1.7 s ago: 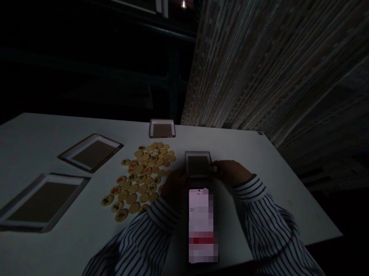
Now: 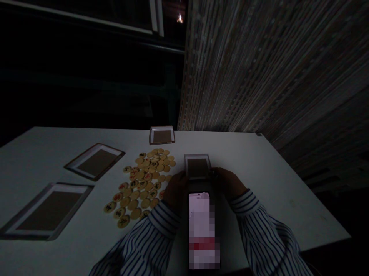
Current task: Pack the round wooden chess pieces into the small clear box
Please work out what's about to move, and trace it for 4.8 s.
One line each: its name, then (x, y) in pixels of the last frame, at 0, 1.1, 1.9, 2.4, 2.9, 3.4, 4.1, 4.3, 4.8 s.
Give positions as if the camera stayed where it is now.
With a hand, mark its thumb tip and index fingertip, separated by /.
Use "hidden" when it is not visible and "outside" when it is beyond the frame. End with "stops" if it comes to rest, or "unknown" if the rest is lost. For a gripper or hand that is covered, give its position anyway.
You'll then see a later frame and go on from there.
left hand: (189, 182)/(192, 175) (190, 192)/(192, 185) (136, 207)/(136, 197) (148, 200)/(149, 194) (149, 202)/(150, 193) (151, 200)/(151, 192) (152, 200)/(151, 192) (151, 199)/(150, 191) (148, 197)/(146, 188)
right hand: (213, 178)/(210, 171) (216, 175)/(215, 169) (214, 177)/(211, 174) (196, 179)/(193, 178) (175, 182)/(174, 182) (176, 184)/(176, 185) (178, 184)/(178, 185) stops

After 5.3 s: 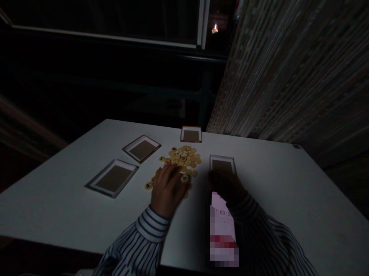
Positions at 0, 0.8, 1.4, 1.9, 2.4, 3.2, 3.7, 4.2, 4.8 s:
round wooden chess piece: (184, 179) (205, 175) (216, 172) hidden hidden hidden (241, 182) stops
left hand: (184, 183)/(183, 175) (204, 178)/(204, 171) (218, 174)/(218, 167) (222, 177)/(221, 170) (221, 178)/(223, 170) (223, 175)/(225, 172) stops
right hand: (211, 176)/(210, 178) (228, 175)/(224, 175) (232, 174)/(229, 173) (228, 175)/(225, 173) (229, 175)/(226, 171) (232, 175)/(227, 171) (227, 179)/(225, 171) (228, 179)/(224, 171) (228, 179)/(225, 174)

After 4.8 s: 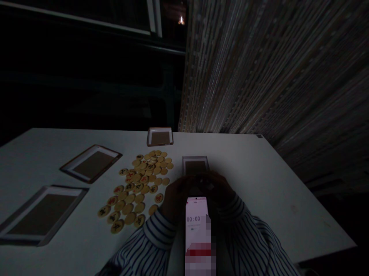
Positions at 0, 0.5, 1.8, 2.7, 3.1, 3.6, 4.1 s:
round wooden chess piece: (210, 186) (215, 179) hidden hidden hidden hidden hidden
left hand: (192, 180)/(195, 176) (183, 178)/(184, 172) (183, 180)/(186, 174) (184, 180)/(187, 176) (187, 184)/(188, 176) (187, 183)/(188, 179) (187, 183)/(188, 180)
right hand: (199, 184)/(196, 179) (207, 180)/(203, 175) (201, 179)/(201, 177) (204, 175)/(204, 174) stops

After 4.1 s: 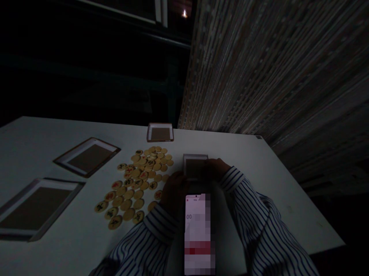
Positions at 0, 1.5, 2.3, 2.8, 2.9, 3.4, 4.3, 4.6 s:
left hand: (187, 181)/(188, 177) (188, 181)/(189, 178) (197, 180)/(202, 174) stops
right hand: (202, 174)/(204, 173) (204, 175)/(203, 173) (212, 182)/(207, 173) stops

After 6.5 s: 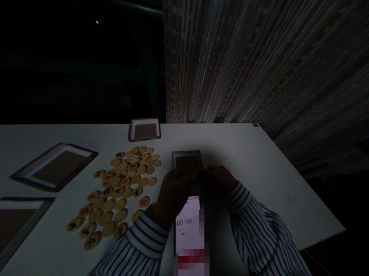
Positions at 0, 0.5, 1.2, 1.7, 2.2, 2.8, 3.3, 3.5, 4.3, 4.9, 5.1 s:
left hand: (190, 182)/(195, 176) (190, 182)/(196, 176) (190, 182)/(196, 176) (188, 180)/(193, 173) (177, 177)/(179, 166) (174, 179)/(179, 167) (175, 178)/(179, 166) (176, 178)/(180, 166) (174, 179)/(179, 166) stops

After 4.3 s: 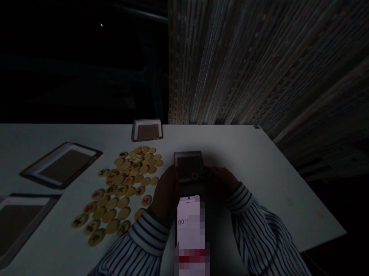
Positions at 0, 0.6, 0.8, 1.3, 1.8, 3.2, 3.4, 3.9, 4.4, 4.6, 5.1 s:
left hand: (176, 178)/(180, 166) (176, 178)/(180, 166) (176, 178)/(179, 166) (177, 177)/(180, 167) (176, 178)/(178, 169) (175, 180)/(178, 170) (175, 181)/(177, 170) (168, 179)/(168, 167) (109, 197)/(113, 184) (85, 208)/(89, 195) (58, 227)/(63, 218)
right hand: (207, 179)/(202, 168) (207, 178)/(202, 168) (207, 177)/(203, 167) (210, 171)/(207, 165) (211, 171)/(207, 165) (211, 171)/(207, 165) (211, 171)/(207, 165) (211, 170)/(206, 164) (216, 169)/(210, 163) (215, 170)/(210, 164) (211, 174)/(207, 167)

